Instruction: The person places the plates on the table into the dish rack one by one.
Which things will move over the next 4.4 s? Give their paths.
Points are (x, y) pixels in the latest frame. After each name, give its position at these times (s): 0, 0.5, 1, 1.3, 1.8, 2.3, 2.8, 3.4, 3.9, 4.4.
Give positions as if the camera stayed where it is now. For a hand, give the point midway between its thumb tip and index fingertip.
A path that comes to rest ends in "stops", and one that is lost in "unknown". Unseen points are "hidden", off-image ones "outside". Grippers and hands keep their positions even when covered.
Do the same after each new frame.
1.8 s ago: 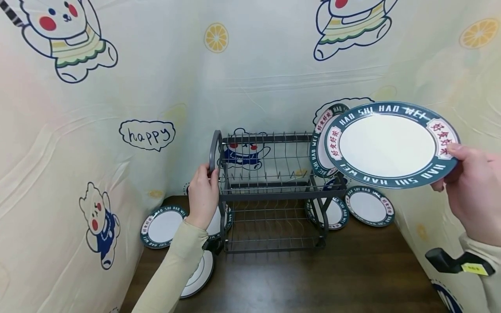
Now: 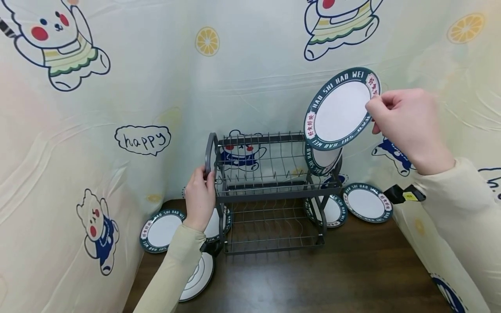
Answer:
white plate with green lettered rim: (342, 110) (331, 114) (320, 119) (315, 123) (311, 129) (310, 135) (306, 141) stops
right hand: (365, 108) (354, 112) (339, 118) (333, 122) (328, 126) (325, 132) (317, 138) stops

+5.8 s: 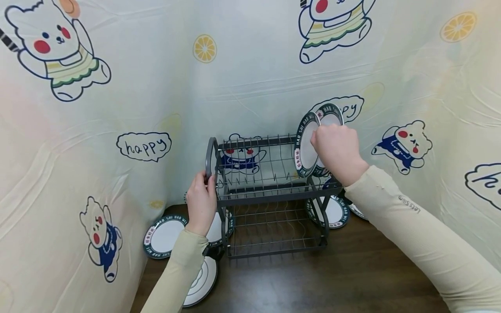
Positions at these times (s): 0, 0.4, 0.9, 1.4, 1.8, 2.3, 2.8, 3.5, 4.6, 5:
right hand: (315, 140) (317, 139) (319, 139) (320, 134) (321, 134) (325, 144) (337, 158) (359, 174) (368, 189) (370, 194)

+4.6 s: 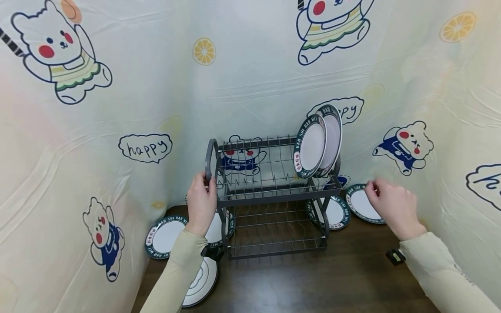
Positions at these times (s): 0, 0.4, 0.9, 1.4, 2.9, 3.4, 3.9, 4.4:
right hand: (367, 190) (370, 195) (370, 200) (364, 208) (350, 219) (348, 222) (346, 226) (343, 231)

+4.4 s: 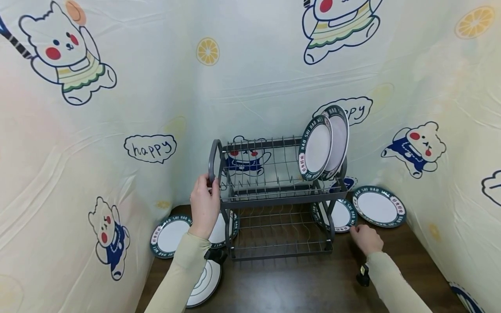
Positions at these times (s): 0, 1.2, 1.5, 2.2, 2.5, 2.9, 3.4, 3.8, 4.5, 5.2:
white plate with green lettered rim: (337, 215) (337, 215) (337, 214) (338, 218) (339, 219) (340, 220) (342, 221) (348, 222) (357, 220) (367, 218)
right hand: (349, 234) (342, 235) (341, 235) (343, 240) (344, 239) (345, 238) (348, 239) (355, 242) (369, 241) (381, 240)

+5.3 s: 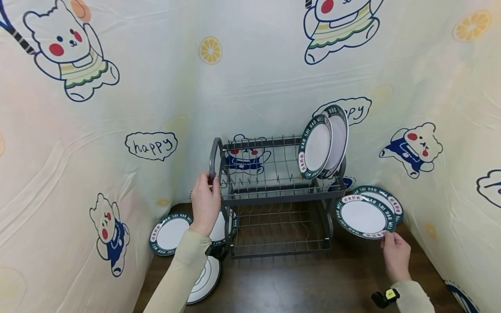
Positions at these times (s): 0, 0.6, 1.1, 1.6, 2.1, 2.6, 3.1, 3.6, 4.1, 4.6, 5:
white plate with green lettered rim: (366, 217) (371, 211) (375, 207) (382, 203) (388, 198) (394, 194) (400, 188) (407, 182) (412, 176) (412, 173) (403, 166)
right hand: (380, 238) (386, 231) (393, 226) (402, 223) (413, 219) (421, 214) (430, 209) (441, 200) (447, 196) (454, 188) (448, 177)

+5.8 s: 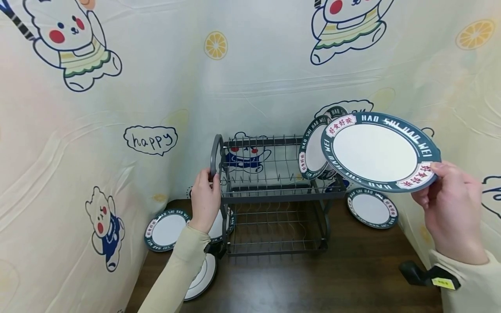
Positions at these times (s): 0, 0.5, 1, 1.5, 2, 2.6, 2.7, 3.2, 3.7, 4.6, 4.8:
white plate with green lettered rim: (380, 151) (363, 144) (348, 137) (342, 130) (337, 127) (332, 129) (330, 128) (320, 135) (313, 140) (306, 144) (305, 146)
right hand: (419, 161) (402, 150) (383, 145) (375, 135) (369, 132) (358, 128) (356, 128) (338, 132) (329, 136) (318, 143) (316, 144)

